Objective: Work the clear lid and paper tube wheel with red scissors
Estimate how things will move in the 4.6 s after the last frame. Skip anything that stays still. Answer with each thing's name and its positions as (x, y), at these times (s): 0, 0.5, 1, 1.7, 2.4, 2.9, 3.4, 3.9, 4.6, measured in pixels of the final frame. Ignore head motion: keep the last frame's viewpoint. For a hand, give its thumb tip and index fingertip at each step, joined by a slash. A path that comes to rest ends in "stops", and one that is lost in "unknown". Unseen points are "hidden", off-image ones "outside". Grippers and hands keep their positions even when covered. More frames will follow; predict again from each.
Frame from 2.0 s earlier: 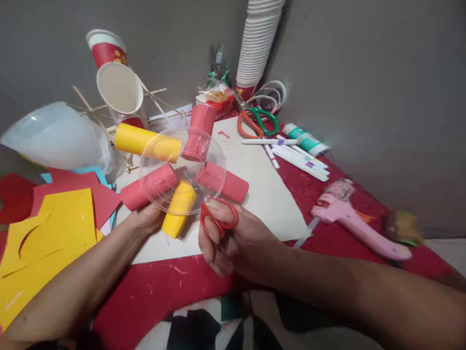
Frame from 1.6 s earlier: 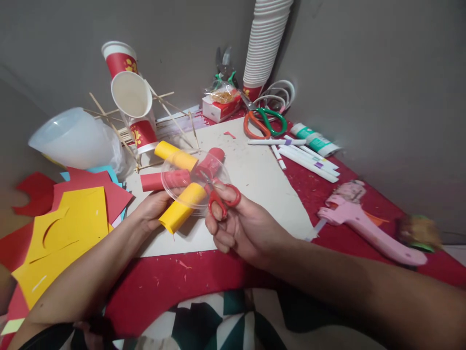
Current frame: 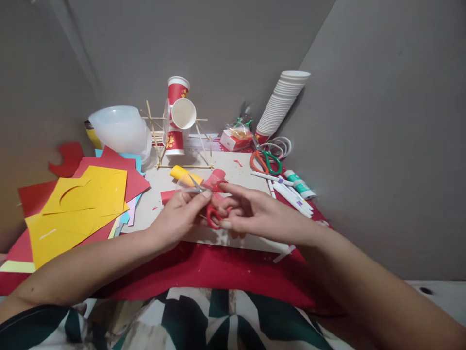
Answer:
red-handled scissors: (209, 197) (215, 184) (234, 179) (226, 175) (217, 184) (211, 185) (207, 190) (212, 192) (212, 189)
left hand: (222, 190)/(222, 208) (220, 177)/(223, 194) (232, 210)/(232, 226) (203, 223)/(205, 231) (208, 230)/(214, 217) (199, 189)/(196, 190) (194, 182)/(192, 180) (196, 182)/(198, 179) (200, 196)/(198, 207)
right hand: (218, 222)/(206, 197) (218, 194)/(202, 190) (230, 167)/(221, 180) (216, 168)/(223, 183) (205, 189)/(221, 187) (205, 185)/(220, 194) (200, 191)/(210, 197) (203, 197)/(213, 199) (205, 196)/(218, 193)

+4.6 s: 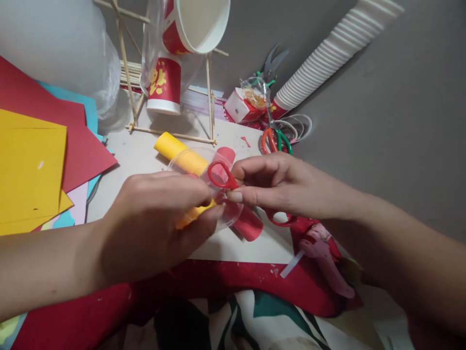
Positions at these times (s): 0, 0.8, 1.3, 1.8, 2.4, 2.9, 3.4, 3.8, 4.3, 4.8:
red-handled scissors: (239, 192) (237, 192) (237, 176) (225, 173) (221, 172) (209, 174) (207, 173) (211, 173) stops
clear lid wheel with red and yellow paper tubes: (206, 185) (206, 185) (206, 185) (206, 186) (206, 187) (204, 187) (203, 187) (216, 188) (212, 192) (214, 193)
left hand: (219, 208)/(206, 222) (214, 194)/(210, 211) (211, 215)/(204, 223) (219, 233)/(214, 207) (216, 237)/(214, 207) (217, 239)/(214, 207) (214, 239)/(215, 208) (232, 207)/(224, 212) (170, 214)/(167, 222) (190, 214)/(197, 211)
right hand: (223, 204)/(248, 201) (218, 204)/(225, 196) (223, 195)/(249, 187) (224, 185)/(236, 185) (224, 181)/(233, 185) (219, 181)/(226, 187) (218, 181)/(223, 187) (220, 182)/(225, 187) (220, 182)/(226, 187) (221, 182)/(228, 189)

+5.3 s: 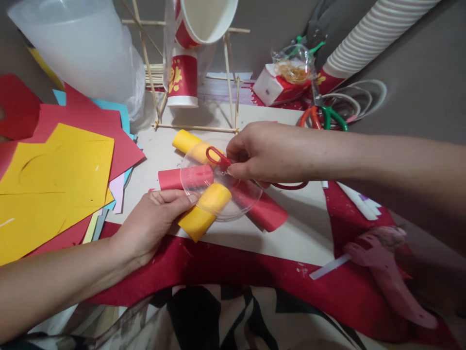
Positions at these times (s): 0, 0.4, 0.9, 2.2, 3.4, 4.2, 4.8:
red-handled scissors: (226, 166) (233, 169) (226, 165) (333, 153) (361, 245) (311, 232) (329, 212)
clear lid wheel with red and yellow paper tubes: (221, 181) (217, 180) (214, 180) (212, 172) (301, 244) (301, 244) (235, 209)
left hand: (207, 197)/(210, 200) (206, 198)/(205, 213) (202, 197)/(200, 218) (195, 186)/(192, 192) (225, 193)/(215, 177) (262, 223)/(247, 236) (228, 188)/(231, 190)
right hand: (233, 176)/(242, 176) (233, 178)/(244, 180) (232, 177)/(242, 183) (301, 141)/(314, 151) (351, 233)/(319, 219) (311, 239)/(307, 221) (287, 215)/(296, 222)

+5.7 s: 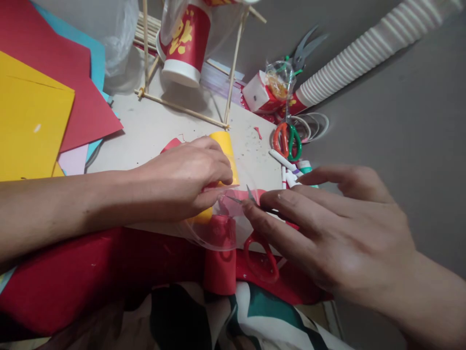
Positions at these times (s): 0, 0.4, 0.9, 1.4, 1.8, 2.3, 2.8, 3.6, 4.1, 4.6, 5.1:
red-handled scissors: (256, 233) (249, 233) (243, 225) (237, 229) (246, 231) (285, 190) (282, 191) (306, 195) (306, 200) (316, 200) (317, 202)
left hand: (227, 192)/(218, 198) (235, 192)/(218, 198) (230, 193)/(221, 196) (229, 193)/(221, 197) (226, 192)/(220, 198) (216, 194)/(222, 195) (222, 200)/(231, 186) (223, 200)/(234, 181) (225, 201)/(234, 183) (226, 201)/(234, 184) (229, 204)/(233, 186)
right hand: (257, 209)/(253, 218) (248, 210)/(249, 219) (243, 214)/(243, 221) (246, 214)/(241, 220) (253, 214)/(249, 221) (251, 196)/(251, 203) (247, 196)/(247, 202) (250, 198)/(248, 205) (251, 200)/(247, 205) stops

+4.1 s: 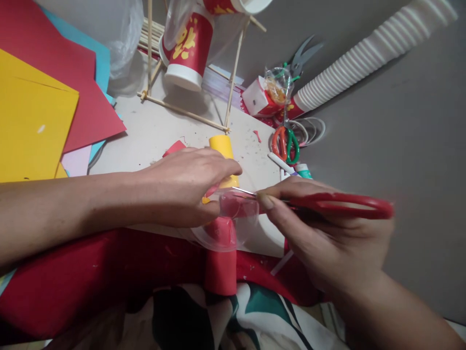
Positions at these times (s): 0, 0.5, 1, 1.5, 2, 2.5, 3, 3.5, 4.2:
red-handled scissors: (306, 202) (316, 202) (317, 204) (320, 204) (338, 189) (311, 192) (297, 190) (283, 200) (262, 224)
left hand: (227, 203)/(235, 185) (227, 203)/(235, 187) (231, 205)/(234, 189) (232, 205)/(235, 189) (218, 204)/(235, 191) (261, 224)/(276, 206) (267, 196)/(279, 193) (246, 192)/(262, 203) (251, 220)/(257, 228)
right hand: (253, 202)/(249, 207) (255, 201)/(252, 206) (254, 203)/(250, 208) (255, 201)/(251, 206) (284, 195)/(282, 190) (282, 195)/(280, 203) (295, 196)/(281, 176) (300, 214)/(305, 199) (270, 230)/(253, 228)

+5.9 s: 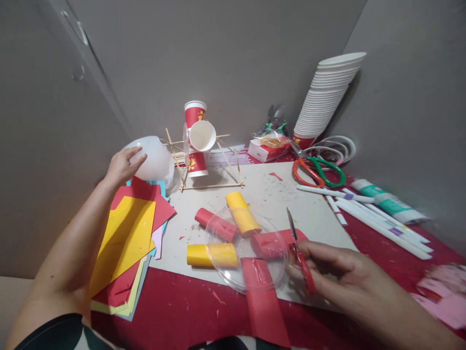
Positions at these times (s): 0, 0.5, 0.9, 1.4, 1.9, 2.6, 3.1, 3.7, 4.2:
red-handled scissors: hidden hidden (325, 240) (412, 227) (409, 206) (305, 258) (306, 256) (297, 257) (302, 254)
plain clear plastic lid: hidden (140, 140) (111, 110) (286, 201) (262, 201) (264, 203) (259, 204) (256, 206) (255, 207)

